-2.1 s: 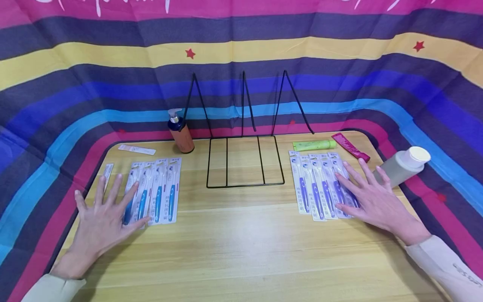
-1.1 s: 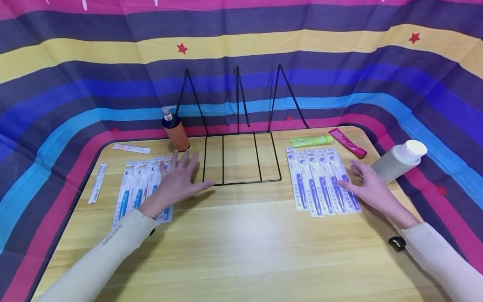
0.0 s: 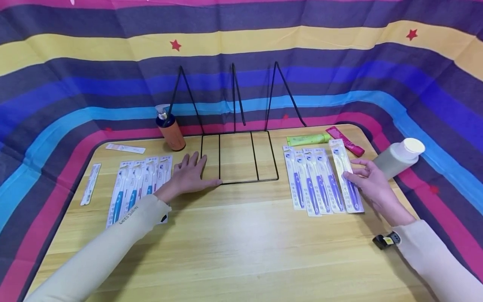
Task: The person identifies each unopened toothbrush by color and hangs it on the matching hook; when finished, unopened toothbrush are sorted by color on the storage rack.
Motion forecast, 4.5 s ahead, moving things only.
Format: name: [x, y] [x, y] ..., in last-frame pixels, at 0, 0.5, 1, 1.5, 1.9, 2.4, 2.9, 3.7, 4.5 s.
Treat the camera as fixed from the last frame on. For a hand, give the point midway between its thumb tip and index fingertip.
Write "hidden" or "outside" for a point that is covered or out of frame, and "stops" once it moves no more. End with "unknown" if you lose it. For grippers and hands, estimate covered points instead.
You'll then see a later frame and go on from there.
packaged purple toothbrush: [346, 176] [312, 172] [266, 154] [247, 143] [236, 130] [229, 97] [224, 93] stops
right hand: [347, 169] [314, 170] [273, 159] [255, 152] [249, 134] [244, 98] [258, 106] [334, 159] [340, 173]

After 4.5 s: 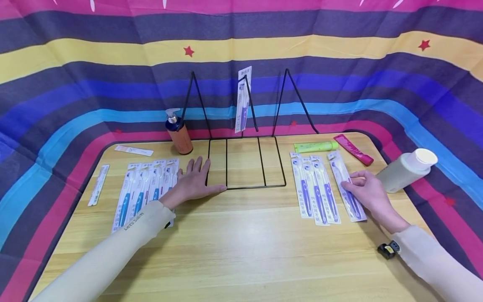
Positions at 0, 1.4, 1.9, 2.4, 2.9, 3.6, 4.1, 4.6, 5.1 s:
packaged purple toothbrush: [346, 186] [255, 158] [247, 131] [245, 110] stops
packaged purple toothbrush: [327, 190] [327, 190] [327, 190] [327, 190] [327, 190] [327, 190] [327, 190] [334, 188] [311, 181]
right hand: [349, 181] [265, 170] [258, 139] [254, 116] [271, 120] [326, 163] [330, 186] [337, 184] [316, 188]

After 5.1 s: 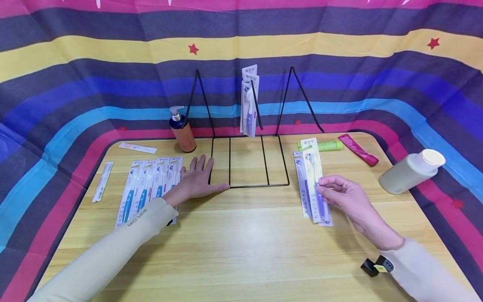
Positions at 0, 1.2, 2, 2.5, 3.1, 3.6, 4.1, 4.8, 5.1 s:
packaged purple toothbrush: [315, 181] [257, 146] [251, 118] [253, 89] stops
packaged purple toothbrush: [325, 218] [325, 218] [325, 218] [325, 218] [325, 218] [325, 194] [324, 185] [280, 161] [267, 159]
right hand: [319, 188] [265, 158] [259, 130] [290, 140] [325, 180] [325, 190] [324, 182] [284, 174] [272, 174]

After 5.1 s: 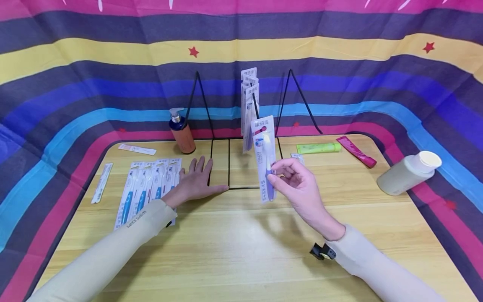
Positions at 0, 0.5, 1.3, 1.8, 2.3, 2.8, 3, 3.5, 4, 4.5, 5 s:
packaged purple toothbrush: [266, 159] [257, 139] [253, 99] stops
packaged purple toothbrush: [297, 157] [297, 157] [297, 157] [297, 157] [306, 190] [307, 194] [296, 193] [280, 169] [263, 158] [257, 138] [252, 134]
right hand: [271, 174] [262, 150] [282, 149] [308, 180] [309, 190] [308, 195] [299, 196] [285, 186] [269, 173] [265, 153] [269, 149]

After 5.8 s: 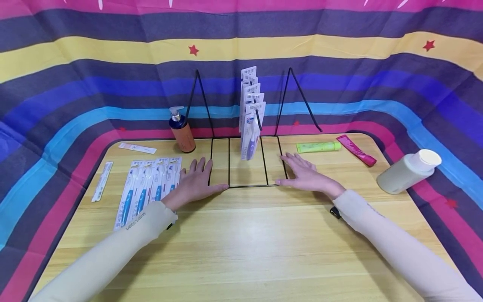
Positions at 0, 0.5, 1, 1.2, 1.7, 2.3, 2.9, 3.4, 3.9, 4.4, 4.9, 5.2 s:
packaged blue toothbrush: [128, 195] [128, 195] [128, 195] [128, 195] [123, 192] [130, 161] [173, 162] [186, 158] [193, 129] [200, 106] [198, 101] [202, 101]
left hand: [217, 172] [180, 166] [125, 186] [122, 189] [116, 187] [121, 166] [163, 177] [177, 170] [184, 141] [194, 114] [193, 110] [181, 122]

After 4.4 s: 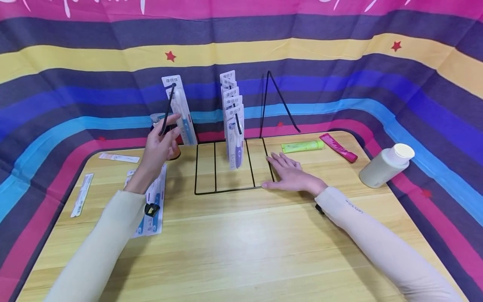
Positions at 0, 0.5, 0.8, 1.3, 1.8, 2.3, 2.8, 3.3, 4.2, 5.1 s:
packaged blue toothbrush: [131, 177] [131, 177] [131, 177] [131, 177] [124, 208] [116, 205] [111, 186] [126, 168] [165, 168] [177, 128]
left hand: [175, 119] [173, 116] [161, 128] [128, 158] [121, 194] [112, 197] [103, 184] [121, 174] [157, 178] [171, 136]

